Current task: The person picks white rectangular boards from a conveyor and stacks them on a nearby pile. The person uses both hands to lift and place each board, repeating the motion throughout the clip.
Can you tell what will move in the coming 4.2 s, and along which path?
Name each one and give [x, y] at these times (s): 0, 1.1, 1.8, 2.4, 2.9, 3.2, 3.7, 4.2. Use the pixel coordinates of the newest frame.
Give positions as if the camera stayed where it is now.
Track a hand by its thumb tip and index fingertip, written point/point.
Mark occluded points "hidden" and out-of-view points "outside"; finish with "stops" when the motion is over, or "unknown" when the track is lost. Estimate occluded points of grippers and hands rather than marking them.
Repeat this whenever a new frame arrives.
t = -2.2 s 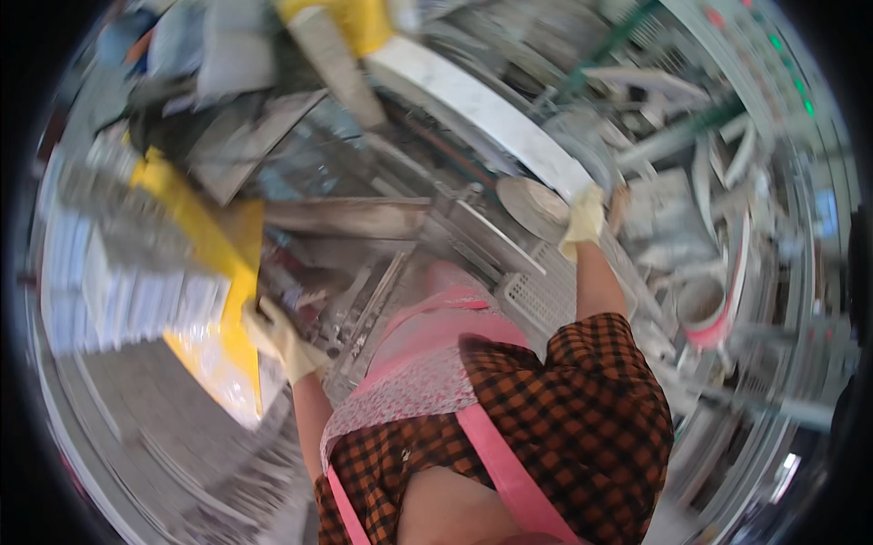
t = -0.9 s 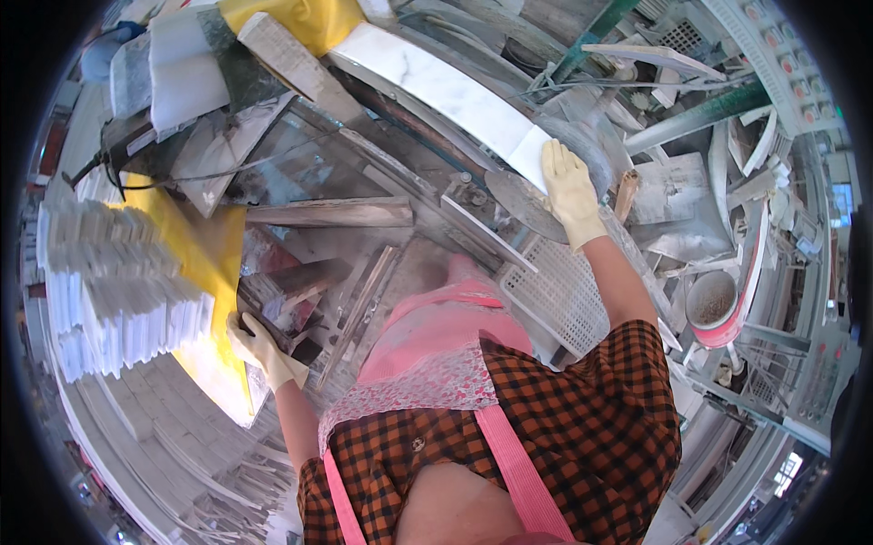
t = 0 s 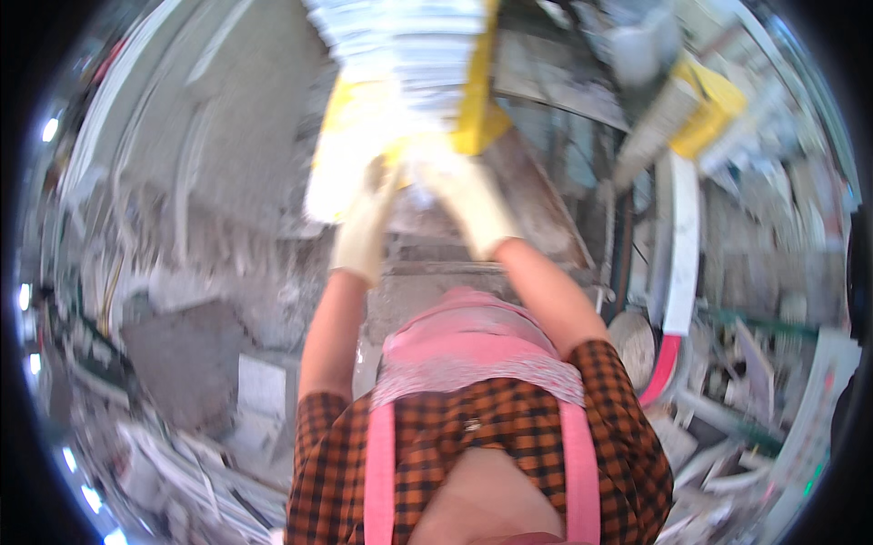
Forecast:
bundle of white marble tiles: [413, 170] [359, 186] [348, 179] [379, 164] [380, 175] [369, 173] [362, 174] [355, 182]
white marble tile: hidden [668, 314] [682, 282] [420, 154] hidden hidden hidden hidden
white marble tile: hidden hidden hidden hidden [694, 260] [689, 263] [697, 254] [693, 222]
left hand: [395, 169]/[385, 156] [364, 165]/[351, 154] [375, 177]/[356, 178] [386, 159]/[362, 162] [393, 161]/[358, 152] [374, 156]/[354, 151] [369, 155]/[339, 147] [362, 162]/[340, 153]
right hand: [429, 172]/[423, 173] [656, 327]/[680, 309] [672, 285]/[690, 269] [405, 162]/[409, 165] [479, 199]/[480, 173] [670, 268]/[685, 249] [670, 256]/[688, 243] [675, 234]/[684, 207]

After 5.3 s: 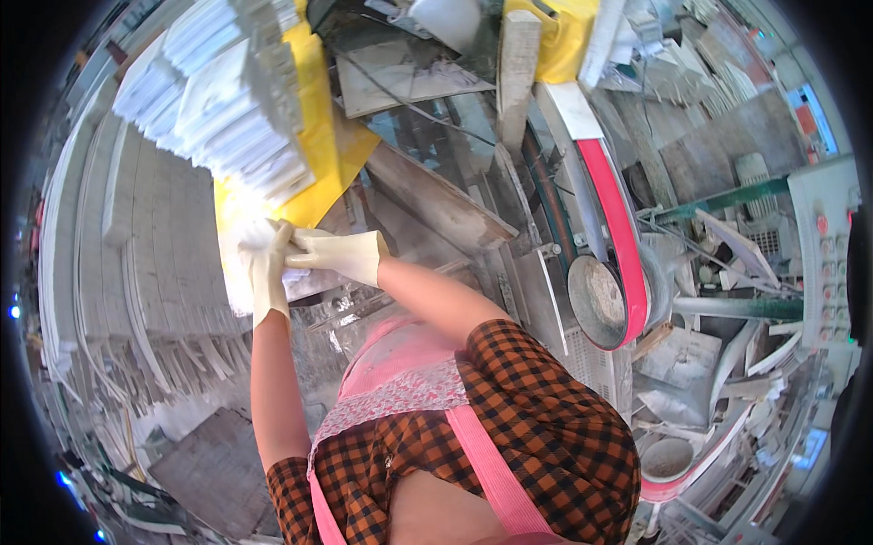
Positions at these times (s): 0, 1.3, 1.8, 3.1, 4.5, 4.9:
bundle of white marble tiles: [269, 241] [265, 263] [273, 249] [266, 241] [295, 194] [289, 200]
white marble tile: hidden [566, 120] [584, 150] hidden hidden hidden
white marble tile: [580, 123] [580, 123] [618, 196] hidden hidden hidden
left hand: [280, 223]/[261, 229] [257, 241]/[224, 254] [265, 229]/[240, 234] [289, 213]/[265, 222] [305, 198]/[270, 214] [321, 215]/[272, 209]
right hand: [285, 263]/[276, 228] [553, 136]/[565, 116] [589, 179]/[589, 153] [519, 139]/[510, 121] [296, 217]/[285, 198] [297, 230]/[288, 214]

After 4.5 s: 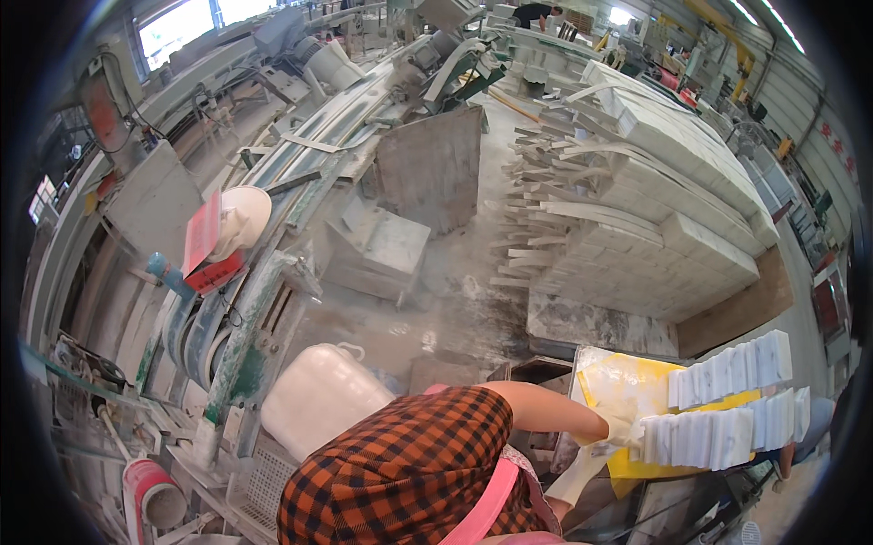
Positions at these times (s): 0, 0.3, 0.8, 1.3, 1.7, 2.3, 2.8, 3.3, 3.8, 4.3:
bundle of white marble tiles: [629, 436] [628, 429] [620, 418] [610, 413] [610, 419] [616, 427] [601, 426] [608, 398] [658, 250] [663, 240]
left hand: [622, 441]/[626, 408] [602, 447]/[628, 409] [590, 426]/[628, 409] [606, 426]/[609, 377] [610, 412]/[604, 382] [605, 417]/[622, 399] [586, 427]/[602, 416] [602, 392]/[606, 370] [644, 244]/[659, 236] [657, 228]/[673, 230]
right hand: [615, 433]/[630, 425] [608, 431]/[619, 423] [619, 446]/[630, 437] [632, 428]/[630, 419] [623, 430]/[629, 420] [624, 425]/[622, 413] [624, 430]/[624, 416] [641, 413]/[649, 404] [605, 405]/[627, 409] [604, 409]/[624, 417]

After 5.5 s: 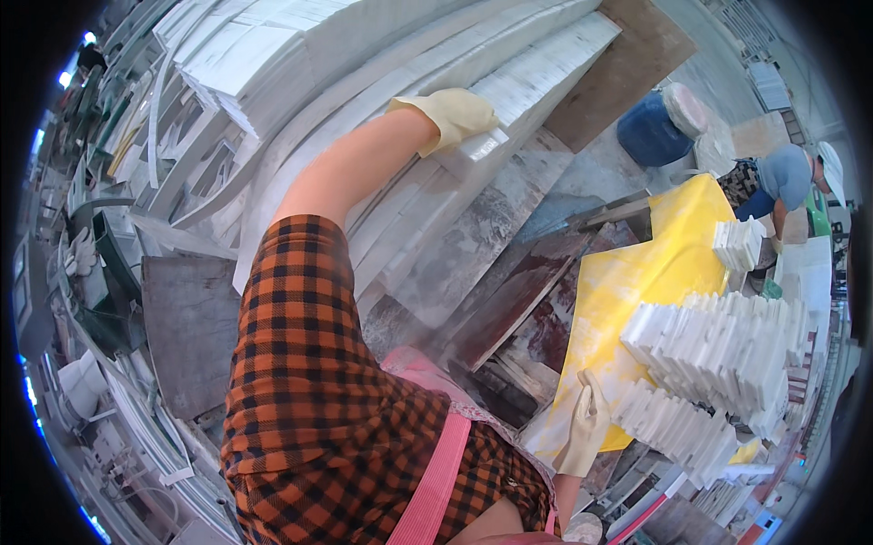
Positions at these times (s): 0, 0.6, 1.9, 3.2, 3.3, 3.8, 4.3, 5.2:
bundle of white marble tiles: [480, 139] [479, 131] [454, 140] [454, 140] [454, 140] [454, 140] [454, 140] hidden
left hand: [446, 138]/[480, 123] [446, 125]/[485, 106] [439, 231]/[437, 207] [429, 234]/[430, 201] [429, 233]/[430, 201] [427, 232]/[430, 199] [424, 230]/[428, 199] [581, 416]/[586, 404]
right hand: [589, 387]/[587, 373] [574, 378]/[571, 365] [531, 143]/[530, 142] [521, 138]/[502, 133] [514, 141]/[501, 136] [539, 159]/[540, 153] [527, 141]/[543, 131] [606, 406]/[598, 387]

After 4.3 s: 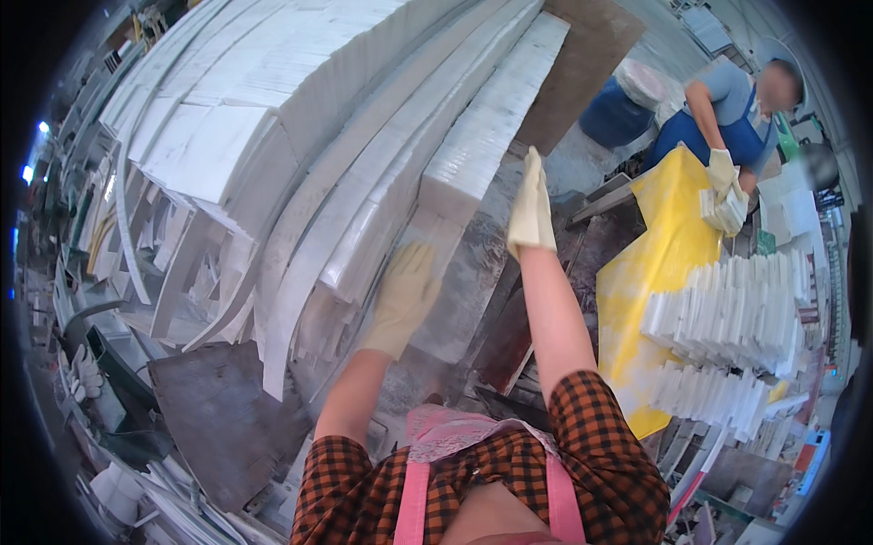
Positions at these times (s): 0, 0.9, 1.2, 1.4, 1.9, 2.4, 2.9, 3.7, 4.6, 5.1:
left hand: [434, 281]/[430, 249] [621, 410]/[623, 399] [604, 401]/[600, 391] [601, 391]/[599, 380] [609, 391]/[604, 382] [609, 392]/[607, 378] [610, 414]/[609, 400] [609, 399]/[605, 388] [592, 406]/[587, 392] [614, 416]/[615, 399]
right hand: [521, 173]/[529, 156] [643, 396]/[631, 381] [637, 397]/[625, 381] [633, 397]/[622, 380] [629, 392]/[621, 372] [648, 391]/[643, 369] [665, 384]/[663, 361] [662, 384]/[664, 359] [669, 478]/[680, 478] [678, 493]/[692, 487]

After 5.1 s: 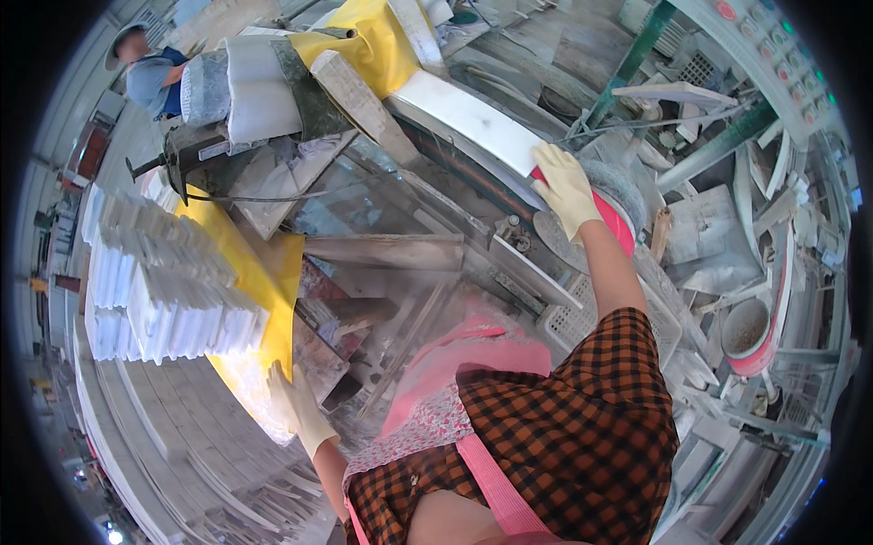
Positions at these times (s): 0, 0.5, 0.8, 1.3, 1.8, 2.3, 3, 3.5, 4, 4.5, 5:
white marble tile: [535, 155] [516, 139] [491, 130] [451, 135] [278, 374] [284, 387] [279, 397] [273, 392] [278, 391] [275, 393] [278, 385]
white marble tile: hidden hidden hidden hidden [470, 114] [470, 114] [470, 114] [526, 154] [515, 142] [489, 124] [394, 174]
white marble tile: hidden hidden hidden hidden hidden hidden [436, 110] [485, 131] [485, 131] [478, 140] [408, 201]
left hand: [293, 368]/[278, 363] [318, 349]/[299, 347] [325, 347]/[310, 352] [331, 337]/[311, 340] [265, 369]/[271, 366] [276, 383]/[264, 386] [274, 389]/[259, 397] [267, 381]/[259, 384] [268, 385]/[260, 388] [272, 388]/[259, 396] [275, 374]/[274, 373]
right hand: [538, 179]/[534, 148] [519, 155]/[509, 131] [490, 142]/[479, 120] [441, 151]/[450, 145] [274, 385]/[270, 368] [390, 153]/[388, 143] [420, 124]/[423, 99] [550, 174]/[523, 142] [517, 164]/[511, 133] [491, 147]/[474, 125] [393, 192]/[395, 183]

